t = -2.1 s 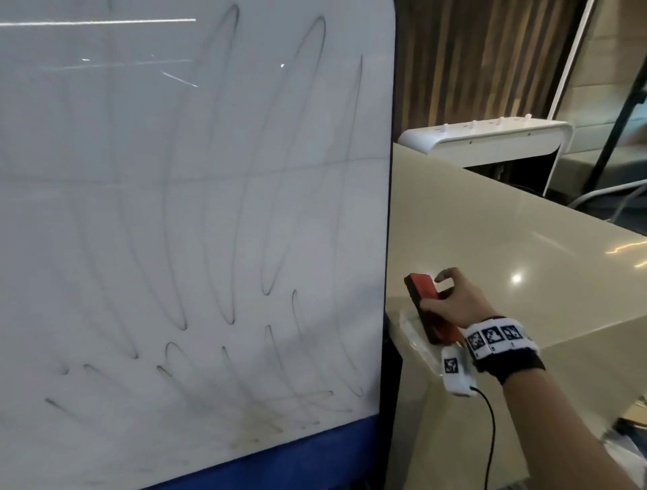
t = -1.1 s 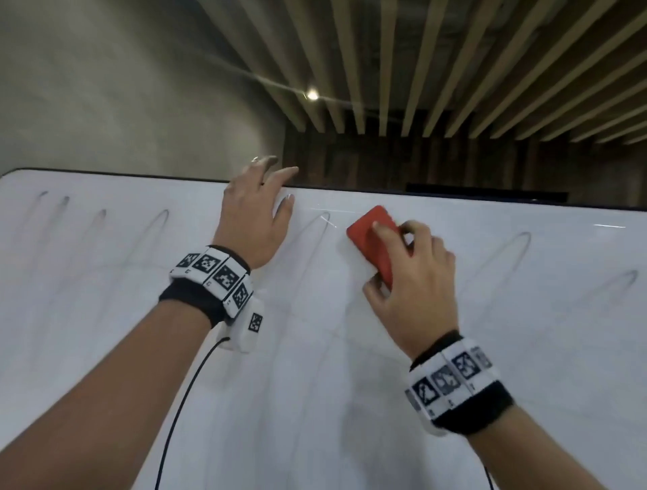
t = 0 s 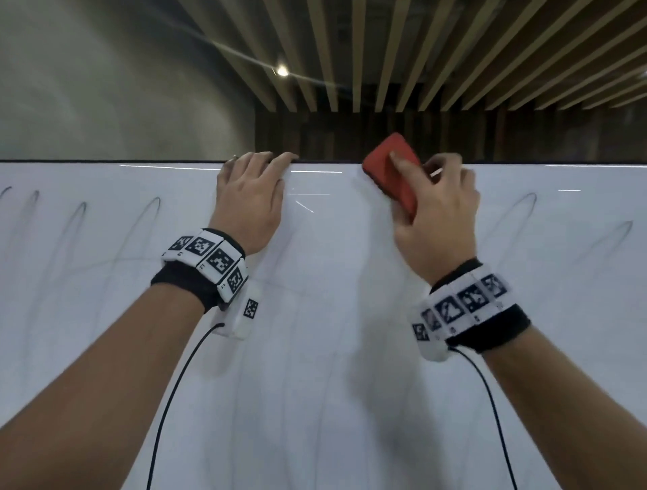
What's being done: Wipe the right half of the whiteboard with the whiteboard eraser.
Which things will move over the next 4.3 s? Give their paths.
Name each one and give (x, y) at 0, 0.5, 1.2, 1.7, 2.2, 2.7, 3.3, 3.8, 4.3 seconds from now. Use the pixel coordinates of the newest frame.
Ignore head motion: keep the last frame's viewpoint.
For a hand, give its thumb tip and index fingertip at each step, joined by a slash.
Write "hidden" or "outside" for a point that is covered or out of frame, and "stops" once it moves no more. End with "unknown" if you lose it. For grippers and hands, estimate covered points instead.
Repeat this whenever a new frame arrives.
red whiteboard eraser: (401, 178) (447, 192) (367, 300) (410, 285) (449, 263) (408, 341) (436, 288) (507, 282) (496, 331)
left hand: (275, 180)/(287, 158) (294, 184)/(288, 160) (295, 188)/(285, 162) (356, 195)/(359, 158) (371, 199)/(359, 159) (368, 199)/(363, 157) (365, 200)/(361, 156) (382, 203)/(361, 158) (478, 211)/(479, 169)
right hand: (397, 205)/(398, 161) (434, 217)/(441, 176) (377, 313)/(355, 288) (422, 301)/(408, 273) (470, 282)/(452, 251) (437, 365)/(407, 334) (438, 314)/(434, 281) (511, 304)/(509, 270) (517, 351)/(500, 322)

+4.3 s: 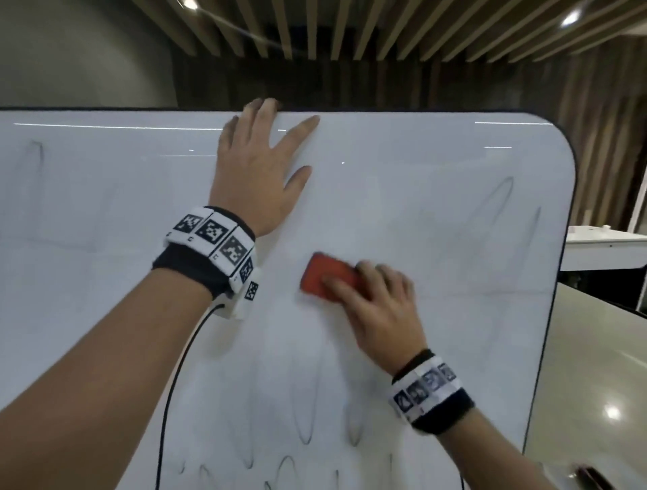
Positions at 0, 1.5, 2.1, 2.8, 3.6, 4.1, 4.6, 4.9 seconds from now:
red whiteboard eraser: (336, 281) (549, 169) (434, 188) (533, 294) (442, 259) (414, 264) (381, 307) (521, 371)
left hand: (304, 163)/(305, 117) (317, 160)/(306, 115) (328, 159)/(306, 116) (342, 190)/(319, 143) (340, 237)/(322, 191) (343, 238)/(323, 193) (347, 241)/(323, 196) (347, 242)/(324, 198)
right hand: (355, 297)/(336, 272) (520, 182)/(560, 152) (429, 210)/(441, 172) (504, 298)/(542, 278) (435, 279)/(448, 247) (414, 284)/(421, 253) (380, 325)/(385, 298) (497, 364)/(538, 358)

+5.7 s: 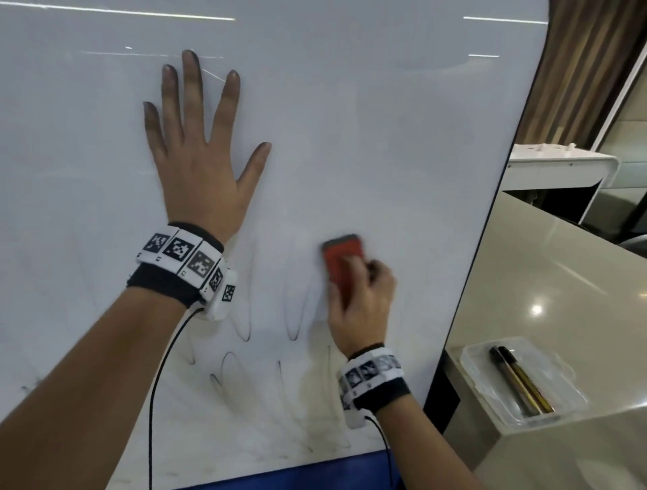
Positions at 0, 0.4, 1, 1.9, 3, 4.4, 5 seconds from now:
red whiteboard eraser: (347, 270) (351, 294) (303, 349) (286, 271) (239, 293) (168, 184) (96, 144)
left hand: (263, 138)/(227, 76) (262, 152)/(229, 94) (242, 180)/(221, 121) (218, 194)/(214, 137) (34, 181)/outside (5, 188)/outside outside
right hand: (337, 282)/(352, 257) (334, 300)/(356, 281) (297, 365)/(299, 345) (272, 284)/(283, 261) (225, 300)/(238, 285) (158, 197)/(160, 174) (82, 164)/(84, 135)

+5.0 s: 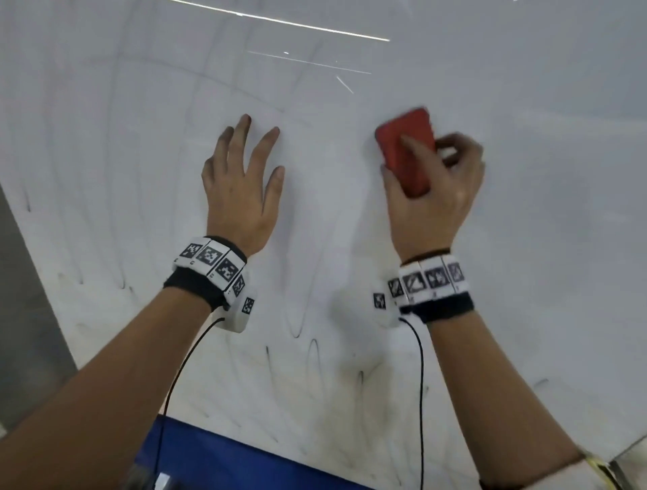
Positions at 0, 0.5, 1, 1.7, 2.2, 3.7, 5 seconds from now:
red whiteboard eraser: (410, 153) (337, 278) (346, 345) (601, 344) (593, 437) (530, 473) outside
left hand: (274, 168)/(268, 131) (274, 173)/(267, 136) (276, 174)/(267, 136) (412, 256)/(405, 213) (462, 296)/(451, 253) (456, 315)/(428, 279) (440, 335)/(413, 300)
right hand: (389, 165)/(405, 143) (328, 288)/(326, 276) (349, 354)/(338, 346) (568, 337)/(611, 334) (577, 422)/(624, 430) (510, 471)/(538, 470) outside

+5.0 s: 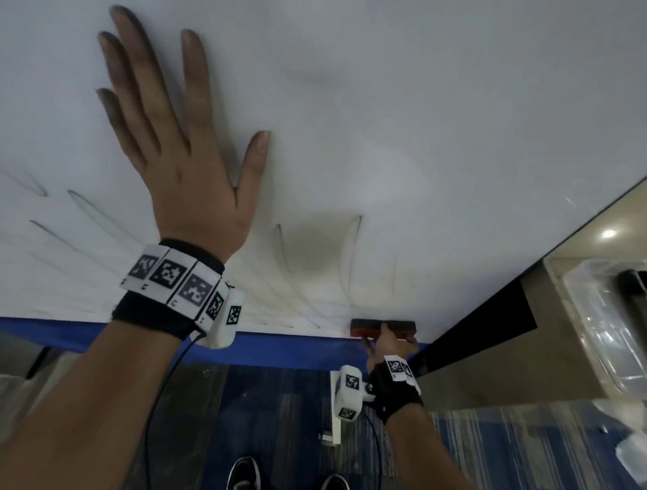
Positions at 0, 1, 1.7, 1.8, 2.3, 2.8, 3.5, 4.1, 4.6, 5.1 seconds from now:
red whiteboard eraser: (383, 329) (390, 230) (384, 296) (382, 313) (367, 334) (350, 301) (332, 267) (268, 235) (299, 275) (315, 309)
left hand: (252, 128)/(175, 61) (255, 151)/(195, 86) (251, 180)/(210, 116) (250, 182)/(212, 119) (249, 194)/(215, 136) (253, 199)/(216, 144) (235, 214)/(223, 162) (106, 143)/outside (126, 157)/(24, 82) (138, 173)/(44, 105)
right hand: (379, 325)/(402, 330) (361, 239)/(399, 224) (370, 290)/(412, 286) (378, 304)/(415, 311) (366, 329)/(383, 336) (343, 305)/(372, 302) (321, 261)/(359, 262) (246, 236)/(279, 221) (286, 271)/(329, 269) (317, 300)/(339, 313)

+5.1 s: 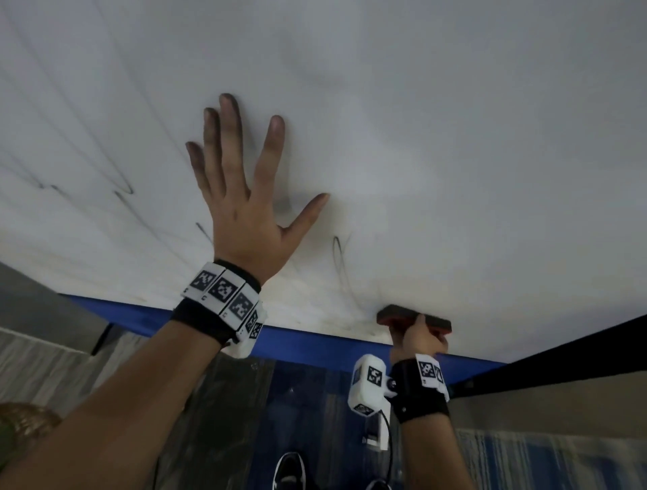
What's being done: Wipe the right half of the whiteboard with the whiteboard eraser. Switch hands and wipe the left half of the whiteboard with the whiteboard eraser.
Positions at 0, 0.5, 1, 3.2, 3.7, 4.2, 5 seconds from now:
red whiteboard eraser: (413, 321) (368, 340) (346, 321) (308, 334) (280, 259) hidden hidden
left hand: (321, 189)/(267, 127) (319, 202)/(269, 147) (310, 213)/(274, 155) (211, 162)/(183, 100) (167, 171)/(176, 115) unknown
right hand: (420, 314)/(436, 328) (369, 340)/(376, 341) (345, 319)/(348, 319) (303, 329)/(313, 330) (272, 253)/(302, 269) unknown

